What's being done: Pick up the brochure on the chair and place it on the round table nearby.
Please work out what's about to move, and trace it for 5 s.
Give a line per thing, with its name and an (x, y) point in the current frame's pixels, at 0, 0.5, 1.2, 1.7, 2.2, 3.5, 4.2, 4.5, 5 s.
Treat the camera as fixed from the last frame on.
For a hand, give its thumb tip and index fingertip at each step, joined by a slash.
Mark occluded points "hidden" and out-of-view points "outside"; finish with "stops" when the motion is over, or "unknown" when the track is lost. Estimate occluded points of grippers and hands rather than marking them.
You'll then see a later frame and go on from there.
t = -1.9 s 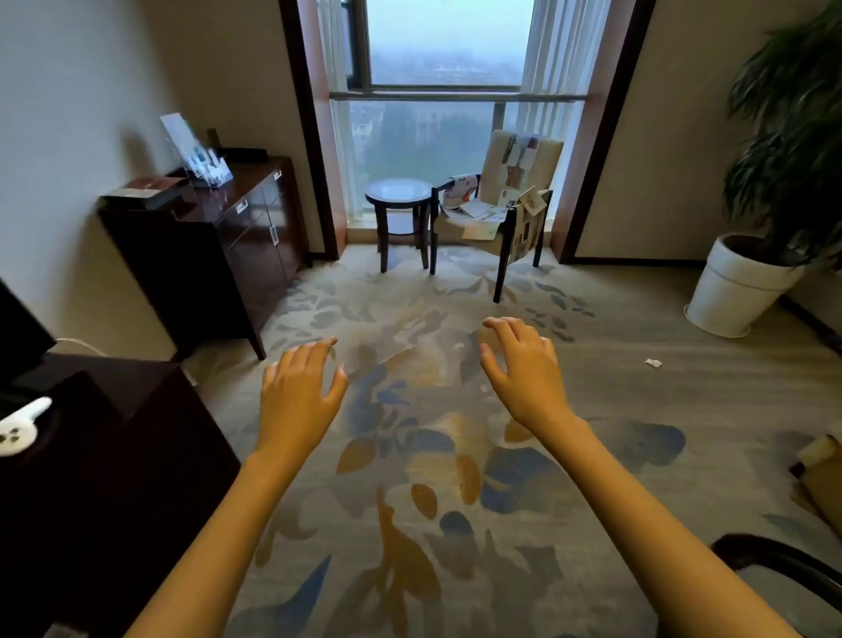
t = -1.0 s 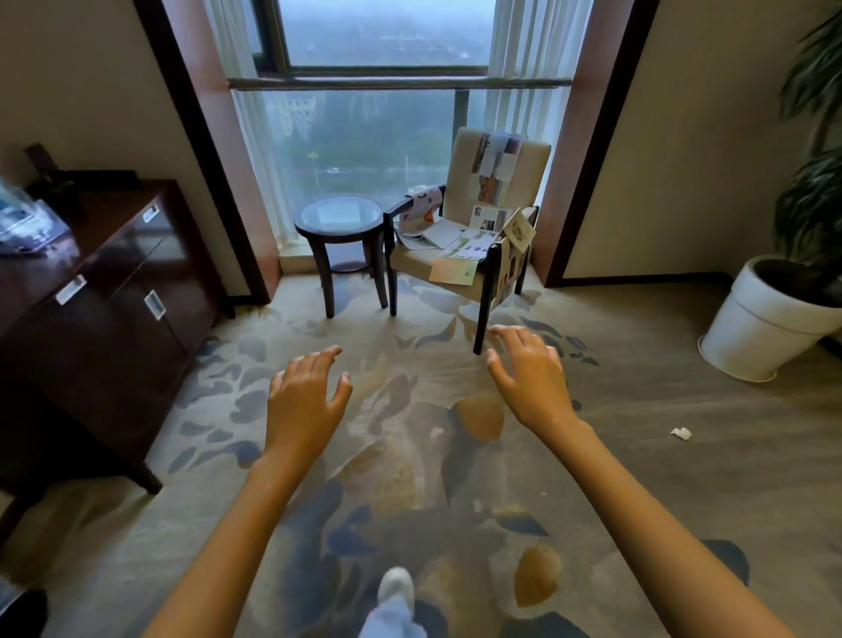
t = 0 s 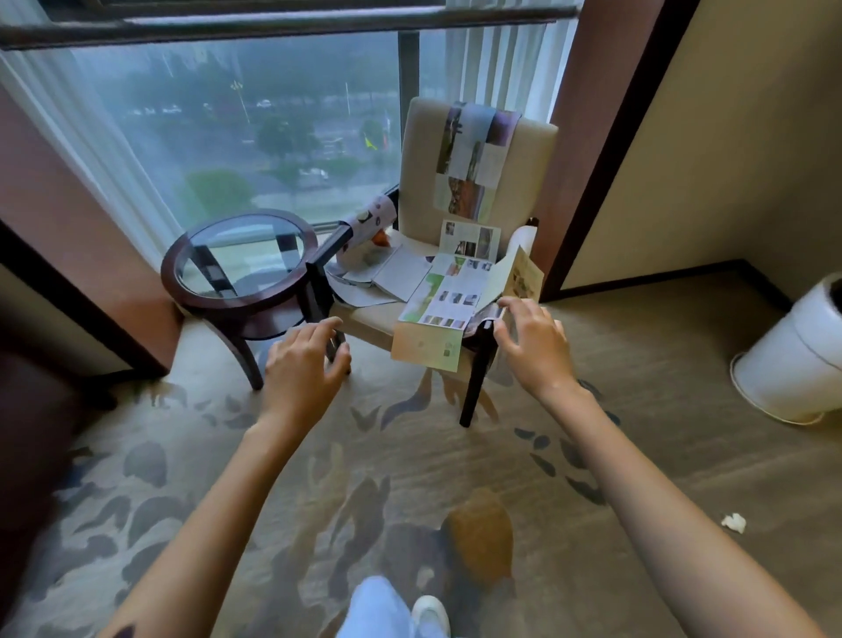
cream brochure with food illustration: (517, 278) (517, 278) (517, 278) (515, 276) (473, 233) (255, 264) (266, 262) stops
left hand: (344, 338)/(336, 317) (384, 228)/(381, 218) (485, 248)/(481, 248) (514, 277)/(500, 279) (458, 232)/(463, 231) (248, 273)/(239, 281) (350, 214)/(353, 213) (370, 265)/(361, 264) (372, 278)/(373, 281)
right hand: (495, 314)/(496, 297) (483, 237)/(486, 232) (507, 268)/(525, 269) (497, 289)/(513, 284) (470, 236)/(482, 236) (276, 261)/(280, 260) (372, 214)/(368, 214) (409, 263)/(410, 268) (407, 262)/(408, 265)

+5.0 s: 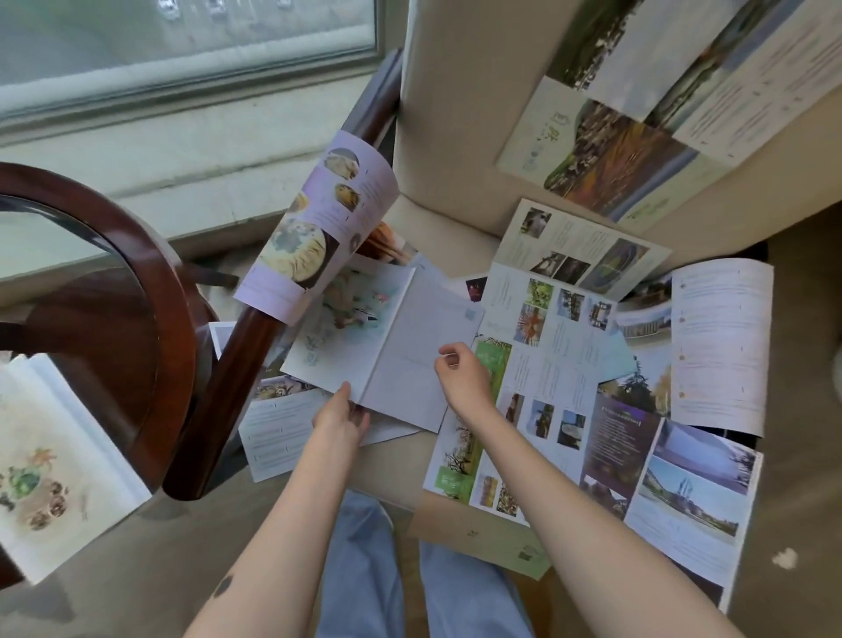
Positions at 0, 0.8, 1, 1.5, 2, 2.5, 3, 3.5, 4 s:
cream brochure with food illustration: (46, 471) (46, 471) (46, 471) (46, 471) (46, 471) (46, 471) (11, 473) (117, 478) (117, 478)
pale blue brochure with watercolor landscape: (384, 342) (386, 366) (378, 349) (358, 295) (113, 359) outside (108, 325) (76, 429) (71, 414)
left hand: (356, 385)/(359, 385) (371, 437)/(342, 421) (389, 426)/(357, 405) (326, 417)/(336, 399) outside outside (49, 465)/outside outside (42, 476)/outside
right hand: (442, 356)/(440, 347) (408, 299)/(416, 282) (416, 288)/(420, 269) (300, 129)/(327, 146) outside/(60, 264) outside (68, 315)/(65, 307) (32, 413)/(29, 407) outside

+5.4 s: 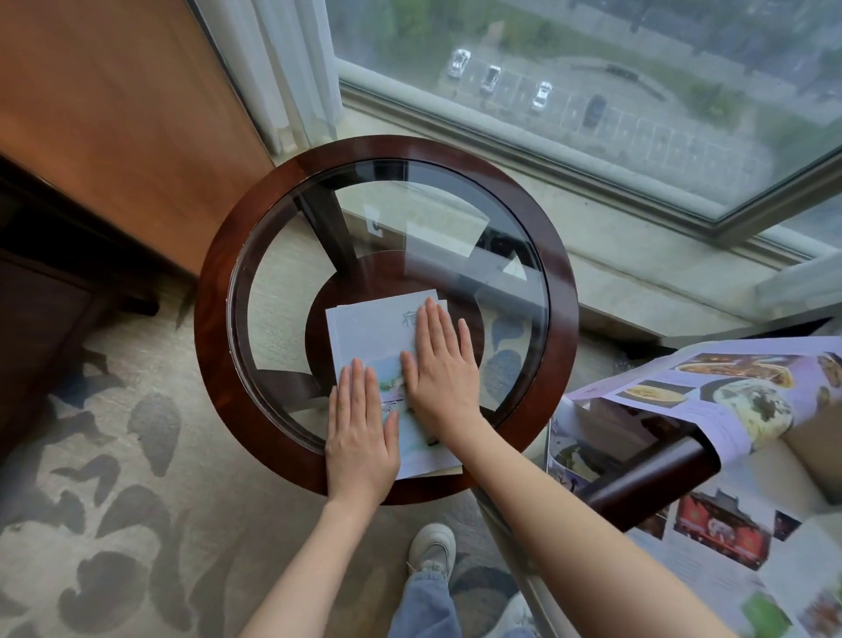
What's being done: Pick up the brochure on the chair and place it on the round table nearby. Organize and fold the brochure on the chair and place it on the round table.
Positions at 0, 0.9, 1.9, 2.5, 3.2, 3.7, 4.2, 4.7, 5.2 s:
pale blue brochure with watercolor landscape: (392, 381) (415, 393) stops
accordion brochure with blossom cover and orange-green back: (803, 585) (803, 585) outside outside outside outside outside outside outside
left hand: (390, 410)/(362, 371) outside (779, 611)/(771, 587) (797, 572)/(777, 526) outside outside outside outside outside
right hand: (410, 347)/(431, 304) outside outside outside outside outside outside outside outside

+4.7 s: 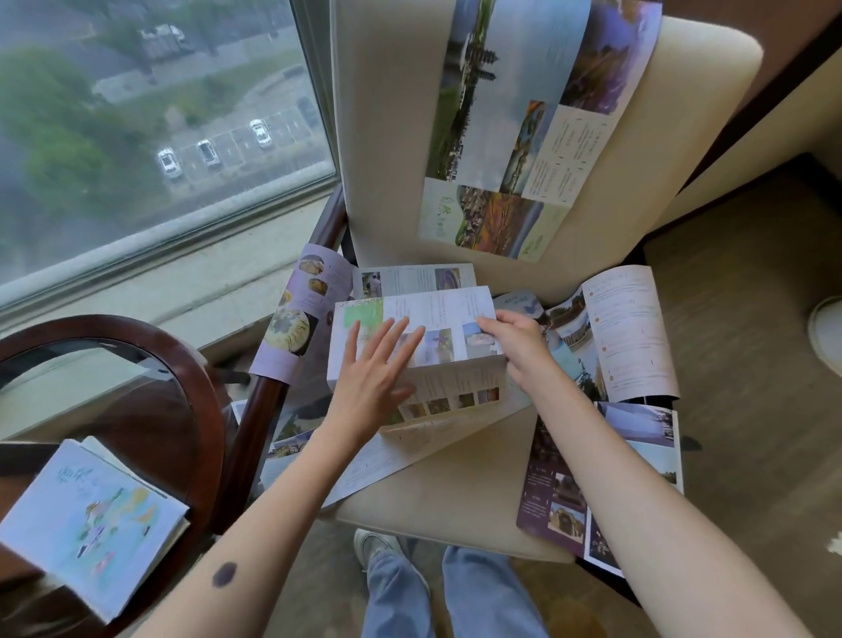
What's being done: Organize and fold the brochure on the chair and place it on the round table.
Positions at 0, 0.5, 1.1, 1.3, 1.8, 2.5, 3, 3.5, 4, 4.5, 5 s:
accordion brochure with blossom cover and orange-green back: (424, 345) (425, 327) (438, 349) (435, 355) (445, 347) (423, 305) (426, 316) (396, 380) (391, 399) (409, 374) (411, 374)
left hand: (405, 396)/(412, 333) (384, 314)/(388, 310) (396, 313)/(386, 263) (458, 365)/(441, 286) (388, 331)/(341, 307) (349, 311)/(312, 271) (345, 293)/(339, 290) (335, 344)/(331, 335) (330, 390)/(318, 376) (338, 418)/(318, 403) (352, 419)/(334, 409)
right hand: (476, 320)/(473, 316) (505, 370)/(500, 339) (484, 334)/(485, 332) (482, 321)/(487, 315) (509, 306)/(519, 308) (503, 299)/(501, 272) (505, 286)/(504, 286) (459, 376)/(460, 393) (448, 426)/(451, 426) (453, 399)/(467, 385) (450, 369)/(454, 370)

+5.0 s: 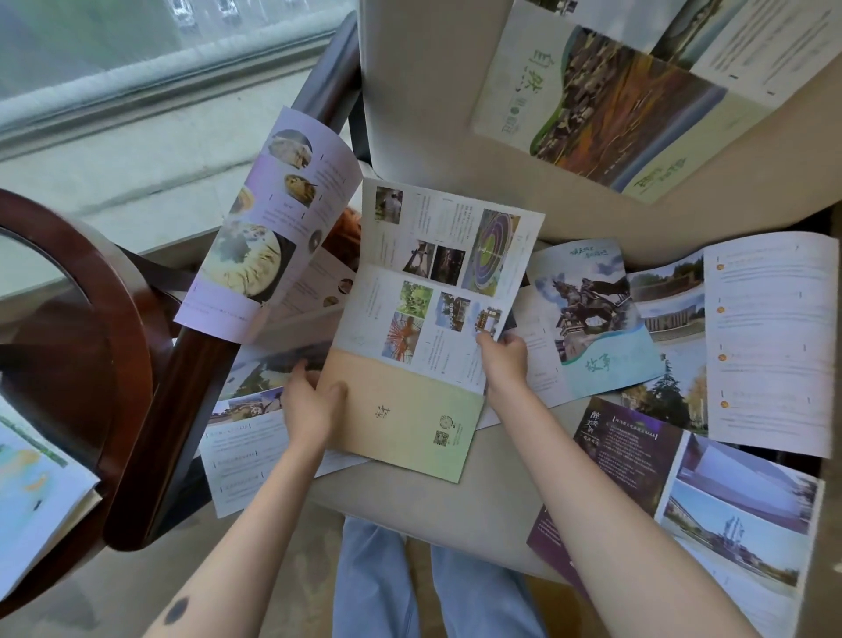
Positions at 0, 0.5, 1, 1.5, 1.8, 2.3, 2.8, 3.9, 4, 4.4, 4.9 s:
accordion brochure with blossom cover and orange-green back: (424, 335) (454, 303) (483, 289) (473, 296) (439, 316) (430, 320) (431, 322) (431, 338) (420, 357) (404, 344) outside
left hand: (337, 383)/(315, 363) (358, 379)/(364, 365) (383, 367)/(400, 356) (431, 345)/(439, 322) (411, 349)/(412, 345) (413, 342)/(404, 308) (390, 361)/(329, 280) (406, 349)/(402, 309) (396, 337)/(369, 270) (353, 345)/(347, 316) outside
right hand: (479, 337)/(483, 337) (547, 276)/(542, 268) (558, 279)/(554, 275) (505, 356)/(496, 345) (512, 327)/(492, 329) (433, 347)/(426, 337) (476, 329)/(470, 326) (446, 332)/(424, 330) (425, 354)/(412, 360) (454, 285)/(429, 268) (20, 156)/(80, 168)

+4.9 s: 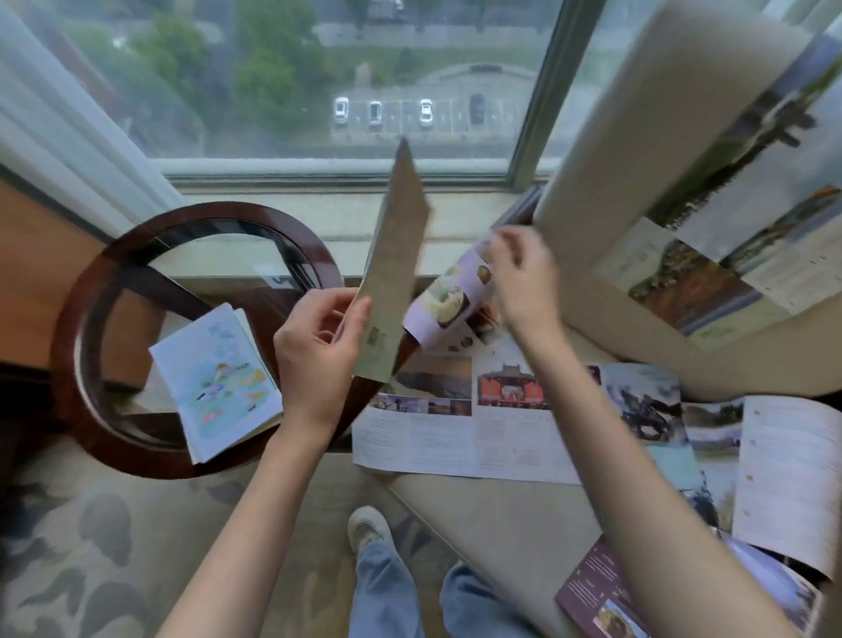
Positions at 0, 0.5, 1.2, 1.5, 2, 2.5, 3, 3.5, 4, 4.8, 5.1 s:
cream brochure with food illustration: (263, 429) (263, 429) (263, 429) (263, 429) (263, 429) (186, 386) (198, 360) (201, 310) (188, 305) (188, 305) hidden
pale blue brochure with watercolor landscape: (217, 381) (217, 381) (217, 381) (214, 375) (238, 364) (252, 349) (261, 321) (274, 301) stops
accordion brochure with blossom cover and orange-green back: (392, 263) (195, 254) (56, 392) (70, 428) (97, 422) (119, 424) (140, 400) (186, 366) (190, 363) (153, 359) (187, 354)
left hand: (361, 298)/(365, 298) (190, 294)/(188, 286) (28, 368)/(35, 367) (40, 400)/(49, 396) (69, 394)/(80, 395) (93, 402)/(86, 413) (117, 379)/(115, 386) (165, 357)/(169, 368) (219, 352)/(202, 321) (211, 313)/(216, 298) (311, 302)/(325, 294)
right hand: (460, 241)/(458, 246) (258, 257)/(251, 251) (110, 409)/(136, 413) (146, 433)/(168, 414) (207, 420)/(197, 393) (187, 433)/(212, 366) (219, 394)/(232, 340) (276, 348)/(257, 316) (218, 408)/(236, 370) (221, 353)/(225, 333) (365, 289)/(347, 282)

